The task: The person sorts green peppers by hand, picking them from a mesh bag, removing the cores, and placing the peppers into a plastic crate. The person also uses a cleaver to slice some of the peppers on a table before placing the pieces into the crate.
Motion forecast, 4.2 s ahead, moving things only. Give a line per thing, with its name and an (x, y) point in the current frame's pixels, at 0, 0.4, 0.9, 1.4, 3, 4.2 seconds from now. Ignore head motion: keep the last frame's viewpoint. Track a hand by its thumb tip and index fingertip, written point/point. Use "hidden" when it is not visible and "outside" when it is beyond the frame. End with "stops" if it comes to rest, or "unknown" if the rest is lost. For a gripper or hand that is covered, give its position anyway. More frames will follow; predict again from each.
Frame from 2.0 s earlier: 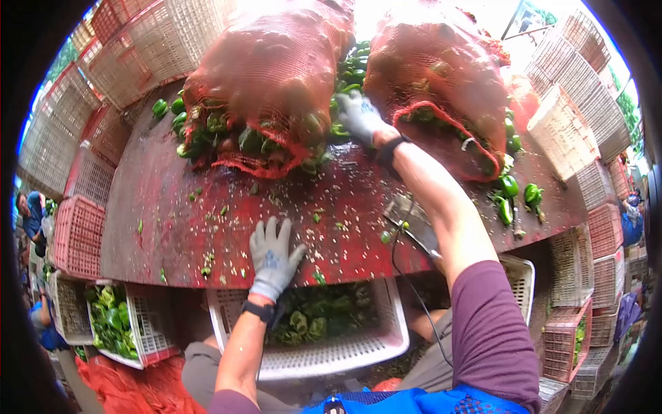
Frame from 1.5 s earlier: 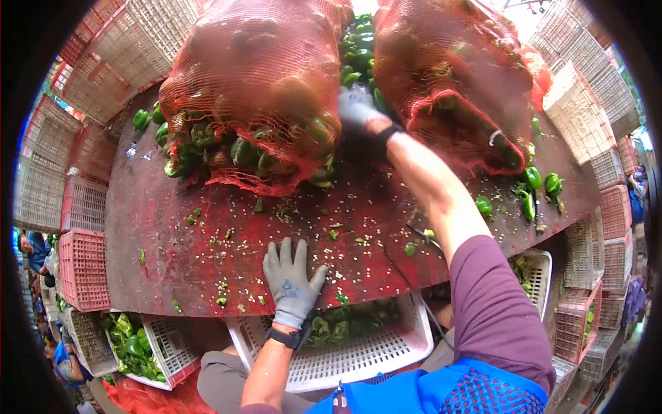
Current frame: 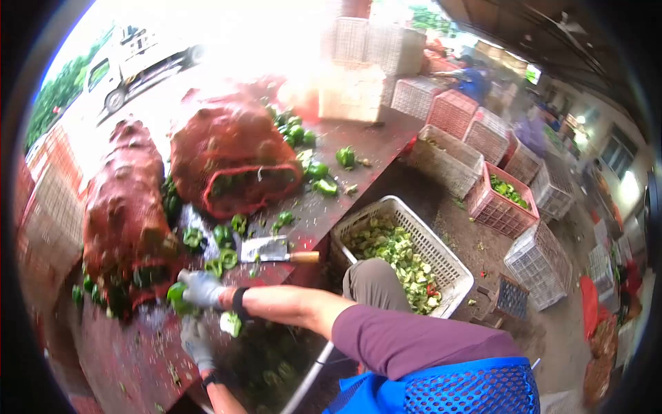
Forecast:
green pepper half: (181, 298) (203, 320) (228, 368) (239, 369) (268, 362) hidden
green pepper half: hidden (202, 307) (202, 307) (202, 307) (202, 307) (216, 303)
left hand: (199, 325)/(194, 318) (202, 358)/(203, 346) (221, 375)/(224, 364) (236, 373)/(232, 369) (245, 356)/(252, 353) (251, 342)/(237, 340)
right hand: (186, 291)/(184, 280) (206, 316)/(209, 313) (238, 307)/(236, 298) (229, 325)/(228, 311) (252, 345)/(253, 350) (219, 294)/(219, 282)

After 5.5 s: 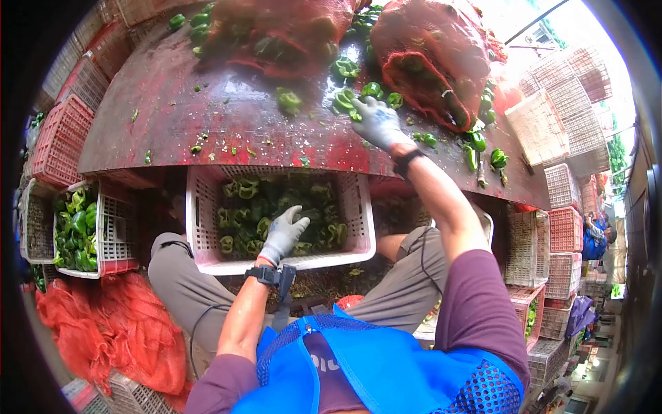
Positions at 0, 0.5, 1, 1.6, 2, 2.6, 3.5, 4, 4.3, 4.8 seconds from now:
green pepper half: (344, 100) (310, 162) hidden hidden hidden hidden hidden hidden hidden hidden
green pepper half: (289, 101) (289, 101) (282, 99) (250, 186) (263, 194) (271, 194) (286, 207) hidden hidden hidden
green pepper half: (344, 69) (344, 69) (344, 69) (344, 69) (344, 69) (344, 69) (344, 69) (344, 69) (327, 98) (292, 164)
left hand: (306, 220)/(298, 207) (302, 222)/(299, 214) (283, 210)/(281, 206) (256, 187)/(260, 169) (260, 195)/(265, 171) (270, 187)/(277, 178) (297, 217)/(290, 199) (302, 224)/(293, 210) (300, 223)/(292, 212) (290, 214)/(284, 204)
right hand: (357, 123)/(356, 102) (326, 180)/(320, 167) (284, 100)/(287, 92) (262, 190)/(264, 165) (277, 193)/(276, 175) (278, 196)/(276, 196) (388, 186)/(393, 188) (361, 73)/(356, 55) (332, 60)/(336, 53) (298, 194)/(287, 177)

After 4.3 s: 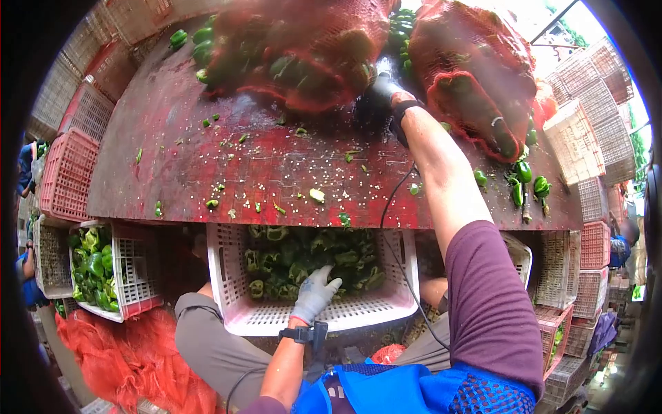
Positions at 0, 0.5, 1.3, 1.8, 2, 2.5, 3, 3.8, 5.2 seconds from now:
green pepper half: (366, 135) (330, 225) hidden hidden hidden hidden hidden hidden hidden
green pepper half: hidden hidden hidden (271, 217) (280, 283) (316, 335) (317, 319) (343, 293) hidden
green pepper half: (416, 126) (416, 126) (416, 126) (416, 126) (416, 126) (416, 126) (416, 126) (416, 126) (331, 238)
left hand: (339, 282)/(329, 266) (328, 275)/(320, 260) (307, 263)/(310, 259) (258, 260)/(281, 239) (252, 270)/(278, 257) (300, 321)/(320, 302) (302, 294)/(315, 292) (347, 287)/(341, 286) (321, 270)/(330, 245)
right hand: (366, 82)/(370, 72) (339, 266)/(326, 247) (263, 103)/(282, 105) (274, 213)/(269, 206) (287, 282)/(271, 264) (324, 344)/(317, 327) (331, 337)/(329, 323) (338, 299)/(336, 287) (351, 247)/(333, 237)

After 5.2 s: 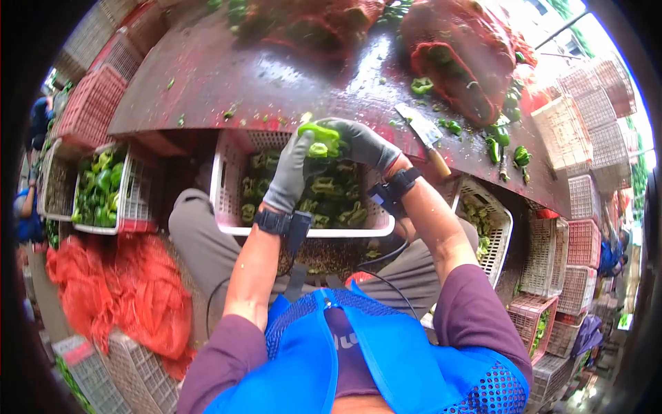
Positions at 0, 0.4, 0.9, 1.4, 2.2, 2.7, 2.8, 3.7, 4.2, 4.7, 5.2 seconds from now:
green pepper half: (319, 140) (306, 154) (303, 171) (301, 185) hidden hidden hidden hidden hidden hidden hidden
small green pepper piece: (421, 86) (421, 86) (421, 86) (421, 86) (350, 101) hidden hidden hidden hidden hidden hidden
green pepper half: (493, 150) (493, 150) (493, 150) (493, 150) (493, 150) (493, 150) (493, 150) (328, 159) (326, 179) (327, 167) (302, 184)
left hand: (305, 135)/(315, 127) (302, 161)/(295, 151) (301, 140)/(306, 133) (299, 160)/(296, 161) (305, 168)/(303, 163) (323, 188)/(322, 187) (331, 192)/(328, 190) (327, 149)/(340, 143) (324, 159)/(340, 163) (321, 163)/(325, 154) (306, 177)/(299, 167)
right hand: (331, 126)/(318, 122) (318, 168)/(328, 160) (299, 157)/(303, 147) (367, 120)/(370, 119) (355, 104)/(361, 98) (487, 186)/(491, 180) (496, 167)/(503, 165) (364, 169)/(357, 149) (342, 192)/(342, 183) (336, 172)/(336, 167) (477, 191)/(478, 184)

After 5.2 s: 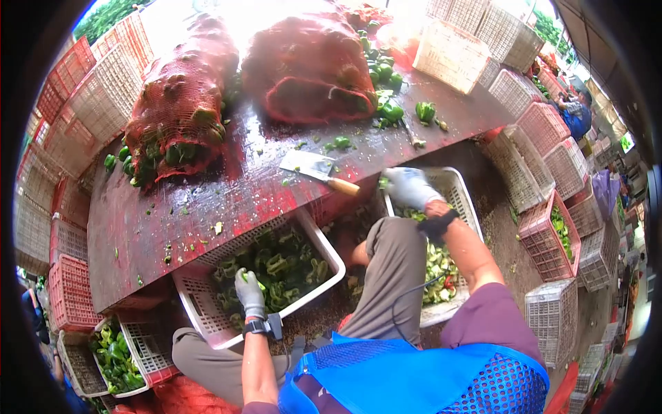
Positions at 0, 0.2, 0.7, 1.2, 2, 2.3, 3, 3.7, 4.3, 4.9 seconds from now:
cleaver with wooden handle: (312, 168) (312, 168) (312, 168) (312, 168) (312, 168) (312, 168) (312, 168) (293, 152) (239, 208) (292, 160)
red mesh bag of peppers: (308, 70) (308, 70) (308, 70) (303, 57) (289, 55) (294, 77) (299, 93) stops
green bell pepper: hidden hidden hidden hidden hidden hidden (254, 213) (231, 203) (236, 206) (221, 196)
green bell pepper: hidden hidden hidden hidden hidden hidden (239, 163) (226, 174) stops
left hand: (250, 272)/(241, 267) (260, 273)/(243, 267) (256, 216)/(252, 202) (281, 93)/(270, 66) (255, 90)/(254, 91) (240, 114)/(242, 115) (241, 174)/(232, 152) (237, 204)/(222, 192) (232, 209)/(226, 212) (253, 178)/(243, 164)
right hand: (387, 186)/(385, 178) (394, 176)/(390, 165) (335, 106)/(338, 76) (337, 46)/(332, 41) (300, 62)/(290, 67) (273, 94)/(268, 97) (334, 156)/(330, 145) (305, 168)/(297, 154) (259, 220)/(252, 208) (301, 192)/(300, 174)

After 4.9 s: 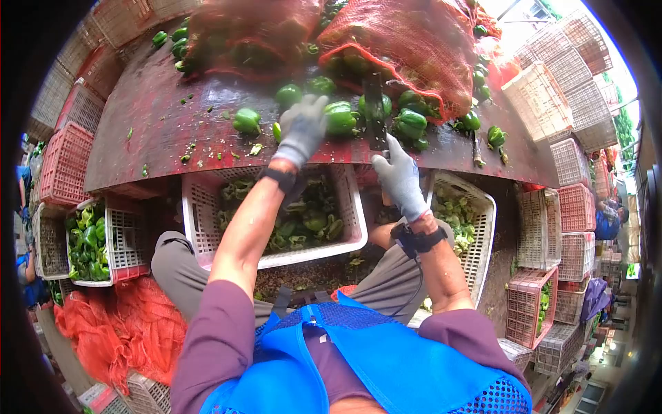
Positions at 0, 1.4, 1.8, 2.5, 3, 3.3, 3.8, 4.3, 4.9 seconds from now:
cleaver with wooden handle: (376, 119) (397, 122) (400, 121) (380, 111) (457, 142) (417, 142) (396, 136) (452, 127) (391, 128)
green bell pepper: (338, 119) (350, 118) (298, 117) stops
green bell pepper: (374, 107) (374, 107) (384, 105) (360, 103) (349, 103) stops
green bell pepper: (411, 124) (411, 124) (411, 124) (411, 124) (410, 124) (390, 130) (388, 130) (392, 108) hidden
green bell pepper: hidden hidden hidden hidden hidden hidden (416, 104) (379, 118) (328, 142)
left hand: (327, 116)/(323, 97) (358, 99)/(354, 85) (377, 102)/(372, 90) (359, 100)/(356, 90) (417, 120)/(402, 109) (396, 122)/(379, 123) (387, 122)/(375, 121) (422, 111)/(427, 93) (334, 139)/(316, 122)
right hand: (375, 157)/(379, 137) (391, 153)/(393, 140) (396, 146)/(394, 139) (383, 124)/(382, 120) (451, 165)/(449, 166) (420, 174)/(417, 168) (400, 159)/(401, 156) (438, 148)/(437, 147) (393, 162)/(393, 145)

